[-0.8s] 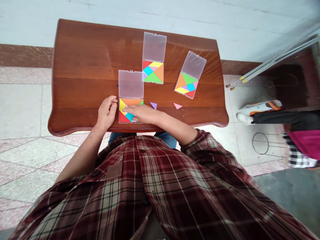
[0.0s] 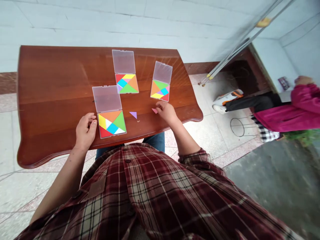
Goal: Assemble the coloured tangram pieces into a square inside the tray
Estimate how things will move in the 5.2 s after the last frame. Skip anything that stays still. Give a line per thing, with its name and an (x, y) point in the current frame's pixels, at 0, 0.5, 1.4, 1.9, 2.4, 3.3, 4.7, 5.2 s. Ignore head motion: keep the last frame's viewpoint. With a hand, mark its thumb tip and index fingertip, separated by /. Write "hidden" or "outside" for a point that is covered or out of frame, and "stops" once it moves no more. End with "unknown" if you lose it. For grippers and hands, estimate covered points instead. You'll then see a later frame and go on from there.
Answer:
small pink triangle tangram piece: (155, 111) (155, 111) (157, 112) (156, 113) (153, 113) (154, 111) (152, 111) (112, 124)
right hand: (156, 109)/(153, 107) (154, 113)/(155, 112) (155, 116)/(158, 113) (151, 114)/(153, 112) (150, 113)/(149, 111) (154, 111)/(153, 112) (151, 109)/(153, 109) (114, 122)/(116, 120)

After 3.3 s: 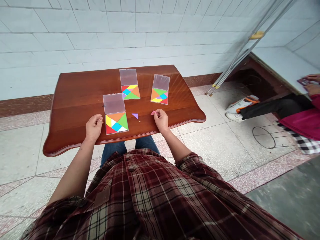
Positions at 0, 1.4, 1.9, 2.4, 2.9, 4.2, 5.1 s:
small pink triangle tangram piece: (154, 113) (151, 112) (115, 122) stops
left hand: (101, 120)/(102, 117) (102, 121)/(104, 117) (104, 123)/(106, 120) stops
right hand: (155, 114)/(154, 115) (151, 112)/(153, 112) (119, 122)/(120, 121) (118, 122)/(118, 122) (116, 120)/(117, 121) (125, 130)/(120, 126) (131, 119)/(127, 115)

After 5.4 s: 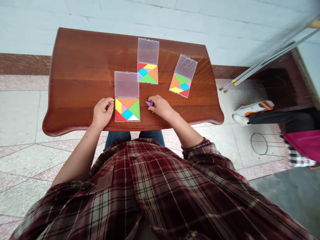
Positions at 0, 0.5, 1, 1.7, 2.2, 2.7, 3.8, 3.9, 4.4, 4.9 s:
small purple triangle tangram piece: (150, 104) (151, 104) (134, 116) stops
left hand: (112, 106)/(114, 104) (111, 105)/(114, 103) (112, 105)/(114, 103) (112, 106)/(115, 104) (111, 105)/(113, 103) (107, 105)/(108, 103) (112, 85)/(109, 76) (112, 84)/(109, 76) (111, 84)/(109, 76) (113, 84)/(113, 79)
right hand: (150, 108)/(148, 103) (151, 108)/(150, 105) (137, 116)/(134, 116) (138, 113)/(135, 115) (150, 109)/(148, 111) (185, 110)/(181, 110) stops

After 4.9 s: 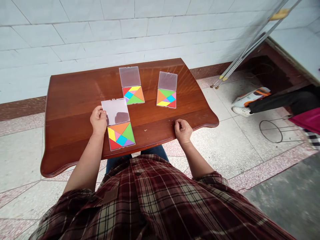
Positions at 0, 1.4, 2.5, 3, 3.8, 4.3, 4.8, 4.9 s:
clear plastic tangram case with hinged lid: (118, 124) (115, 121) (117, 123) (116, 122) (120, 124) (123, 122) (124, 120) (122, 119)
left hand: (105, 112)/(104, 108) (99, 109)/(97, 107) (101, 111)/(100, 107) (99, 113)/(96, 107) (108, 119)/(105, 113) (115, 117)/(112, 113) stops
right hand: (178, 122)/(175, 123) (162, 127)/(160, 129) (139, 137)/(137, 139) (159, 124)/(157, 127) (149, 135)/(149, 136) (136, 142)/(137, 137) (137, 140)/(137, 135) (138, 139)/(137, 134)

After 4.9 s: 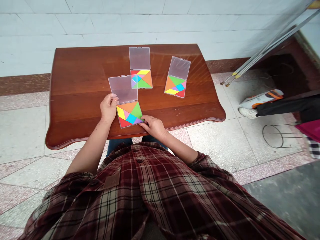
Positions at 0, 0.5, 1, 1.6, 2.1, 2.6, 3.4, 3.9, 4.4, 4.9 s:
left hand: (117, 99)/(117, 98) (117, 98)/(116, 97) (117, 99)/(116, 95) (118, 99)/(117, 94) (119, 101)/(117, 95) (118, 100)/(112, 90) stops
right hand: (140, 124)/(140, 120) (140, 118)/(140, 111) (140, 117)/(140, 111) (132, 121)/(132, 115) (134, 120)/(133, 111) (134, 121)/(133, 112) (130, 124)/(128, 116) (128, 125)/(128, 113) (129, 125)/(129, 113) (130, 121)/(126, 114)

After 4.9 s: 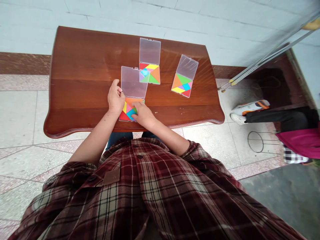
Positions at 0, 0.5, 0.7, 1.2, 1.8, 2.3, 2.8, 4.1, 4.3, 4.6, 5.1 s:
blue square tangram piece: (131, 114) (131, 114) (130, 116) (132, 109) (160, 102) stops
small pink triangle tangram piece: (129, 108) (129, 108) (129, 108) (129, 108) (129, 108) (129, 108) (129, 108) (131, 100) (154, 95) (158, 99) (159, 100)
small purple triangle tangram piece: (138, 119) (138, 119) (138, 119) (138, 119) (138, 119) (137, 120) hidden (163, 103) stops
right hand: (134, 115)/(130, 107) (135, 117)/(127, 114) (135, 117)/(126, 113) (136, 108)/(136, 106) (145, 120)/(139, 115) (140, 123)/(137, 121) (161, 101)/(162, 101) (133, 100)/(130, 101) (153, 95)/(151, 95) (157, 97)/(159, 99) (124, 113)/(122, 106)

